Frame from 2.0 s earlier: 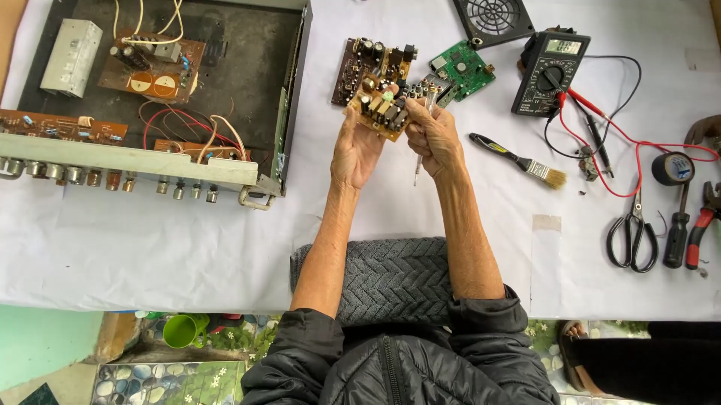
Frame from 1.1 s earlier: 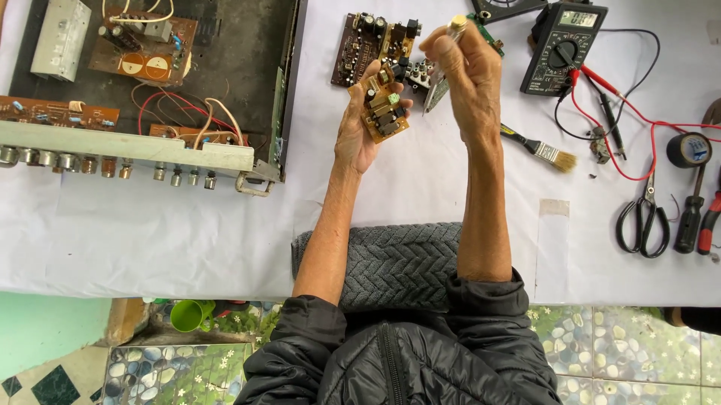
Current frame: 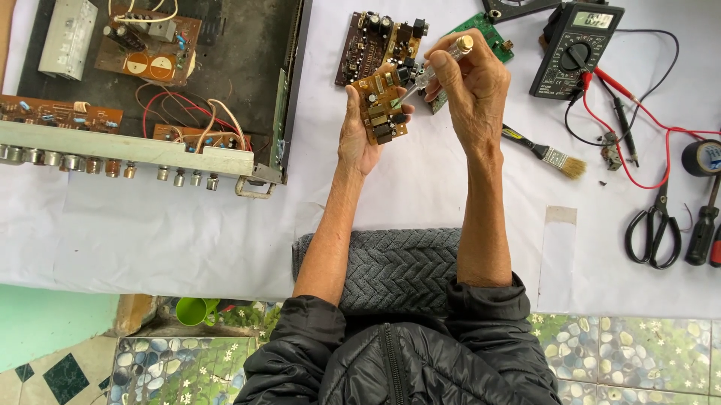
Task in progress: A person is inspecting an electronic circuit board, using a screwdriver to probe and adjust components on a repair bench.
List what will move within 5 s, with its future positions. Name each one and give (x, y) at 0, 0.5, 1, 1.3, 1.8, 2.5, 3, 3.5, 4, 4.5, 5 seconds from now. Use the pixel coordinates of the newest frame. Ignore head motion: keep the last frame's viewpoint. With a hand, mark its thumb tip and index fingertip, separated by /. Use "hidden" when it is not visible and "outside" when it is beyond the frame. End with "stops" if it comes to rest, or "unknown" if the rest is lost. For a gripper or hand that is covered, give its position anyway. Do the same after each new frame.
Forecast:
clear tester screwdriver with gold cap: (431, 72) (432, 67) (417, 74) (413, 76) (414, 75) (411, 75) (421, 75) (423, 74) (412, 79) (414, 80) (400, 86)
left hand: (348, 86)/(388, 67) (351, 86)/(391, 66) (353, 86)/(394, 69) (354, 86)/(395, 69) (354, 84)/(394, 66) (350, 83)/(389, 65) (357, 84)/(396, 69) (357, 85)/(397, 72) (351, 83)/(389, 68) (345, 83)/(385, 67) (336, 85)/(368, 61)
right hand: (437, 49)/(430, 64) (438, 50)/(436, 56) (420, 58)/(419, 66) (415, 60)/(416, 68) (412, 58)/(419, 62) (403, 66)/(408, 68) (423, 51)/(430, 65) (423, 52)/(429, 66) (408, 66)/(411, 71) (409, 68)/(413, 78) (402, 80)/(401, 82)

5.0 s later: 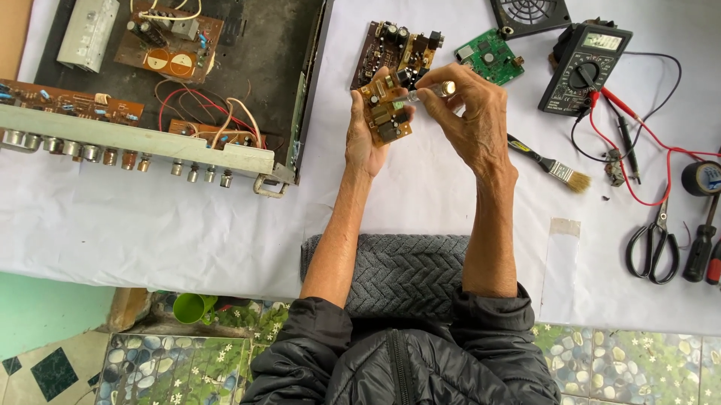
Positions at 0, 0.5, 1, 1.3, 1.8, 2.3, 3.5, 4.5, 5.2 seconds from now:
small yellow-brown circuit board: (385, 109) (394, 104) (391, 98) (386, 93) (394, 97) (394, 99) (389, 97) (370, 90) (356, 87)
clear tester screwdriver with gold cap: (420, 96) (439, 84) (458, 78) (457, 79) (447, 90) (446, 89) (446, 92) (426, 110) (406, 112)
left hand: (353, 91)/(385, 70) (388, 107)/(388, 68) (382, 104)/(373, 61) (381, 103)/(367, 61) (381, 100)/(374, 62) (378, 99)/(376, 62) (378, 98)/(368, 61) (363, 97)/(347, 64) (346, 96)/(331, 69)
right hand: (422, 90)/(421, 92) (447, 75)/(444, 80) (470, 66)/(467, 67) (468, 65)/(464, 71) (451, 75)/(451, 83) (450, 74)/(453, 84) (450, 76)/(452, 84) (435, 120)/(429, 110) (415, 121)/(403, 111)

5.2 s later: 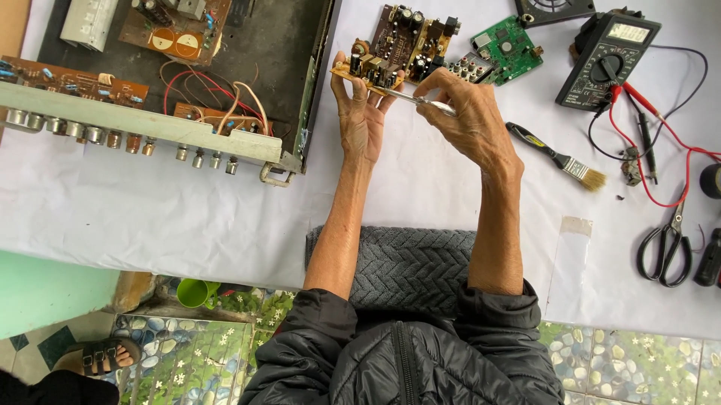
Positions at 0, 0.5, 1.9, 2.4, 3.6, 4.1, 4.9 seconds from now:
small yellow-brown circuit board: (367, 73) (368, 73) (373, 75) (373, 74) (389, 79) (398, 80) (406, 83)
clear tester screwdriver with gold cap: (419, 101) (415, 99) (430, 100) (427, 101) (451, 89) (467, 82) (491, 61)
left hand: (357, 82)/(342, 54) (357, 81)/(342, 55) (367, 81)/(346, 48) (367, 81)/(346, 49) (386, 85)/(365, 49) (400, 88)/(375, 47) (410, 92)/(385, 48)
right hand: (428, 111)/(417, 100) (426, 110)/(417, 101) (436, 108)/(428, 102) (434, 109)/(424, 103) (457, 98)/(448, 82) (477, 79)/(473, 61) (495, 50)/(517, 36)

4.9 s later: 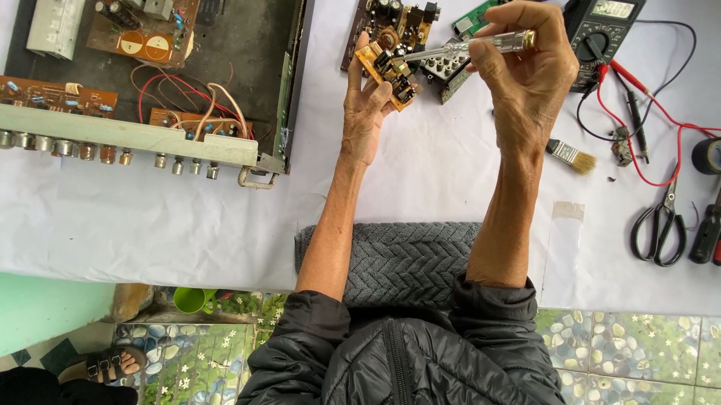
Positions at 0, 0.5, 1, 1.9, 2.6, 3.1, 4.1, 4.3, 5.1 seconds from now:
clear tester screwdriver with gold cap: (467, 48) (472, 51) (467, 52) (454, 53) (479, 46) (460, 56) (458, 56) (458, 59) (447, 59)
left hand: (390, 84)/(362, 39) (392, 86)/(372, 40) (388, 83)/(370, 40) (385, 83)/(368, 45) (377, 81)/(365, 52) (378, 83)/(369, 48) (382, 84)/(374, 46) (386, 87)/(377, 46) (381, 83)/(370, 43)
right hand: (471, 36)/(493, 20) (478, 31)/(491, 29) (471, 34)/(484, 26) (456, 35)/(467, 35) (502, 25)/(511, 26) (468, 33)/(479, 37) (466, 35)/(475, 40) (462, 35)/(474, 42) (445, 51)/(455, 28)

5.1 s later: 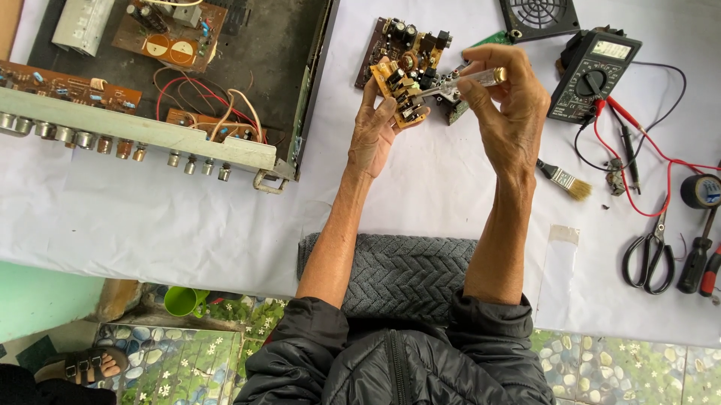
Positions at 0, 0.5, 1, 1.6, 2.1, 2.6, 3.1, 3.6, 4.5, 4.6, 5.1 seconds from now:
right hand: (459, 77)/(469, 57) (468, 68)/(479, 55) (471, 68)/(485, 40) (458, 63)/(473, 55) (476, 64)/(484, 53) (472, 65)/(482, 53) (473, 62)/(487, 63) (464, 67)/(477, 61) (464, 81)/(465, 71) (459, 86)/(462, 74) (466, 86)/(470, 74)

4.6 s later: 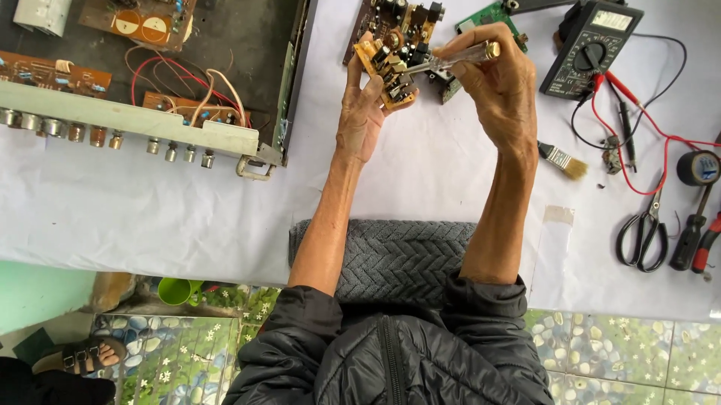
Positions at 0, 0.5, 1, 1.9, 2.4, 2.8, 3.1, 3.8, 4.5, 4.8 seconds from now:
clear tester screwdriver with gold cap: (448, 62) (455, 60) (448, 55) (438, 57) (446, 59) (499, 47) (488, 48) (468, 49) (450, 55) (448, 56)
left hand: (380, 80)/(366, 38) (381, 84)/(369, 40) (381, 83)/(361, 37) (374, 77)/(355, 37) (382, 82)/(367, 32) (377, 82)/(355, 38) (388, 85)/(369, 35) (387, 85)/(380, 48) (403, 97)/(396, 55) (403, 95)/(392, 51)
right hand: (452, 60)/(455, 46) (459, 59)/(464, 46) (447, 41)/(462, 37) (434, 47)/(444, 44) (443, 47)/(458, 39) (524, 25)/(534, 27) (504, 26)/(515, 25) (476, 29)/(487, 30) (445, 33)/(462, 34) (443, 33)/(459, 34)

